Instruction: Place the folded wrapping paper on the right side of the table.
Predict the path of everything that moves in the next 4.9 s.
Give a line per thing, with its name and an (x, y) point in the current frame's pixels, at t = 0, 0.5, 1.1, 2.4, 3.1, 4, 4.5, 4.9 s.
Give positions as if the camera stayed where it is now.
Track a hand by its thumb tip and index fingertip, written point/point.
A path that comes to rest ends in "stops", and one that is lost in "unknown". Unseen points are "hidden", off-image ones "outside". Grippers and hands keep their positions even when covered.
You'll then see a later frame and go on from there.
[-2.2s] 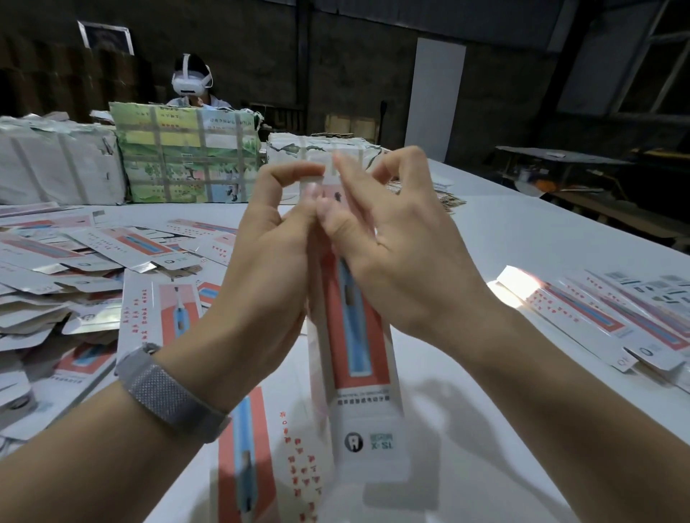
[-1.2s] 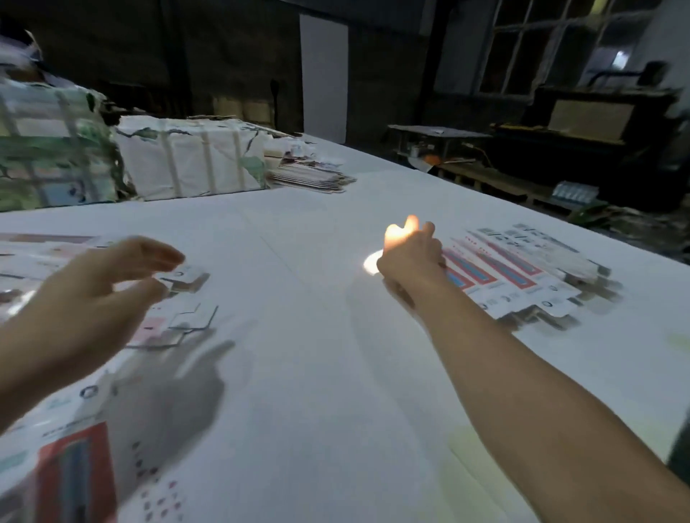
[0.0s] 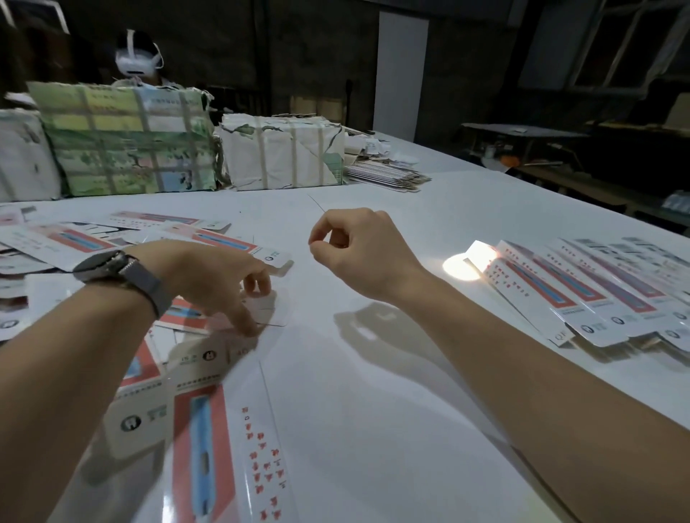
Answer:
white and red toothbrush carton: (196, 313) (243, 249) (281, 225) (297, 307) (274, 329) (287, 317) (324, 296) (297, 308)
left hand: (257, 336)/(268, 293) (284, 240)/(287, 232) (319, 145)/(318, 138) (283, 199)/(316, 197) (262, 183)/(321, 214) (220, 175)/(345, 240) unknown
right hand: (316, 243)/(309, 248) (323, 224)/(322, 229) (305, 164)/(330, 150) (287, 173)/(288, 159) (277, 198)/(305, 212) (265, 166)/(285, 209) (309, 120)/(320, 176) (308, 130)/(311, 195)

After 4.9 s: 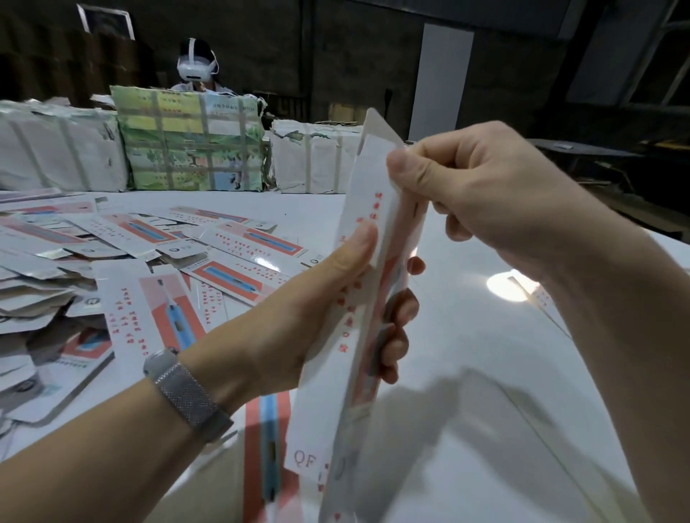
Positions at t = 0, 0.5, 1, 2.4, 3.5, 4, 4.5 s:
white and red toothbrush carton: (361, 313) (355, 306) (358, 277) (366, 330) (354, 349) (358, 349) (353, 336)
right hand: (388, 145)/(383, 206) (374, 121)/(372, 147) (345, 183)/(401, 112) (379, 205)/(392, 159) (373, 195)/(358, 197) (376, 188)/(361, 212) (369, 183)/(371, 188)

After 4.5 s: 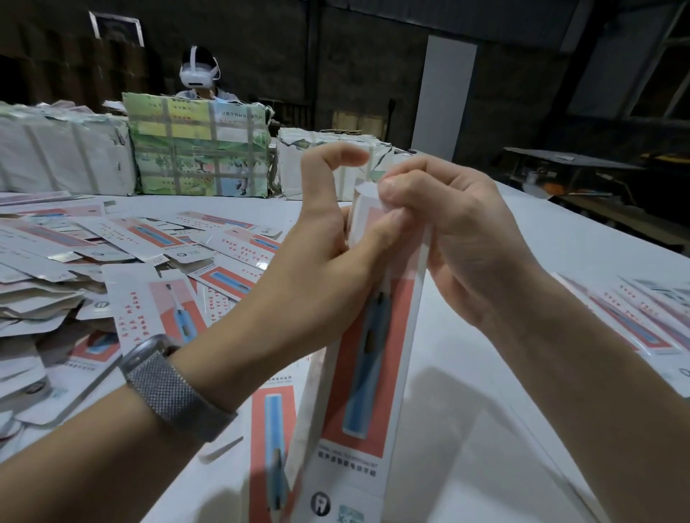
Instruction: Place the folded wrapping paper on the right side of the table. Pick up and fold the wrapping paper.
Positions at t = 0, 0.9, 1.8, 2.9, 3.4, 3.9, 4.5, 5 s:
white and red toothbrush carton: (367, 345) (357, 352) (389, 309) (526, 329) (566, 325) stops
white and red toothbrush carton: (229, 283) (229, 283) (229, 283) (229, 283) (229, 283) (229, 283) (257, 326) (272, 213)
left hand: (404, 206)/(371, 162) (398, 204)/(384, 199) (334, 160)/(343, 176) (355, 280)/(363, 263) (279, 311)/(291, 281) (293, 308)/(302, 298) (268, 342)/(295, 293) (302, 200)/(314, 191)
right hand: (381, 194)/(383, 199) (401, 197)/(396, 206) (324, 232)/(355, 160) (504, 281)/(501, 273) (350, 285)/(371, 297) (352, 271)/(374, 287) (352, 269)/(372, 285) (409, 181)/(406, 205)

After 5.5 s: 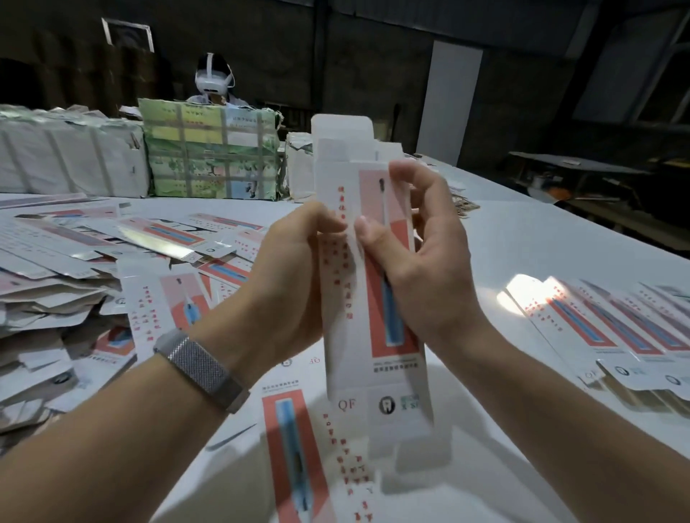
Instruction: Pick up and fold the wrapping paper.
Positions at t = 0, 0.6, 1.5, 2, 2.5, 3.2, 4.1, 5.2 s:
white and red toothbrush carton: (369, 286) (345, 302) (356, 314) (365, 299) (370, 291) (386, 317) (380, 334) (403, 327)
left hand: (358, 224)/(402, 214) (316, 187)/(391, 222) (352, 206)/(406, 290) (364, 181)/(420, 210) (383, 193)/(353, 145) (366, 205)/(372, 194) (381, 183)/(394, 225) (388, 203)/(380, 174)
right hand: (361, 211)/(381, 169) (348, 218)/(364, 190) (371, 184)/(380, 223) (371, 193)/(374, 160) (392, 190)/(394, 149) (392, 206)/(380, 205) (390, 202)/(378, 216) (400, 193)/(374, 189)

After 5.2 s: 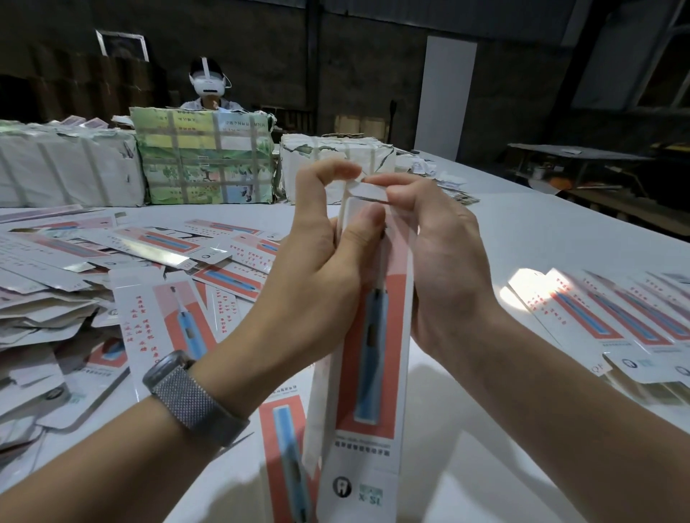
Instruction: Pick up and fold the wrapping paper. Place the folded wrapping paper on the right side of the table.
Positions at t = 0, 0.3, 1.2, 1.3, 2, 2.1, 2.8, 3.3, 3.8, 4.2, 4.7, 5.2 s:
white and red toothbrush carton: hidden hidden hidden hidden (506, 294) (506, 318) (581, 317) stops
white and red toothbrush carton: (233, 281) (233, 281) (233, 281) (233, 281) (233, 281) (233, 281) (233, 281) (233, 281) (284, 310) (324, 204) (353, 281) (330, 269)
left hand: (375, 202)/(365, 171) (364, 199)/(363, 179) (342, 183)/(342, 196) (339, 178)/(337, 188) (336, 189)/(345, 184) (344, 223)/(349, 214) (304, 300)/(322, 278) (272, 302)/(291, 292) (292, 345)/(323, 299) (325, 207)/(331, 233) (368, 194)/(362, 143) (346, 236)/(366, 189)
right hand: (388, 190)/(361, 188) (383, 197)/(358, 190) (369, 188)/(343, 192) (363, 185)/(354, 164) (373, 240)/(391, 197) (425, 278)/(436, 249) (432, 255)/(438, 256) (382, 259)/(392, 263) (379, 257)/(392, 261) (416, 189)/(424, 199) (364, 183)/(354, 163) (349, 207)/(352, 154)

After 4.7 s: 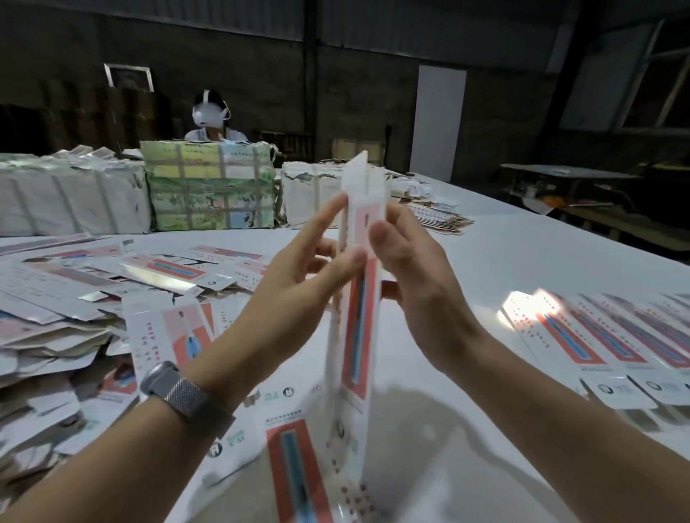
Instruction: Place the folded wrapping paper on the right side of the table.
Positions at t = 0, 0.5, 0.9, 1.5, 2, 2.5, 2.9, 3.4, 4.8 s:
white and red toothbrush carton: (357, 318) (337, 308) (329, 336) (344, 331) (357, 325) (357, 336) (372, 351) (377, 359) (360, 381)
left hand: (367, 232)/(361, 185) (348, 268)/(365, 224) (338, 212)/(408, 271) (416, 268)/(387, 246) (365, 209)/(369, 224) (358, 222)/(324, 164) (349, 226)/(351, 223) (345, 229)/(374, 234) (353, 221)/(356, 220)
right hand: (363, 222)/(354, 205) (350, 241)/(352, 193) (358, 224)/(376, 240) (370, 198)/(373, 238) (367, 234)/(373, 178) (370, 243)/(369, 182) (370, 239)/(355, 213) (382, 247)/(374, 229) (369, 230)/(356, 232)

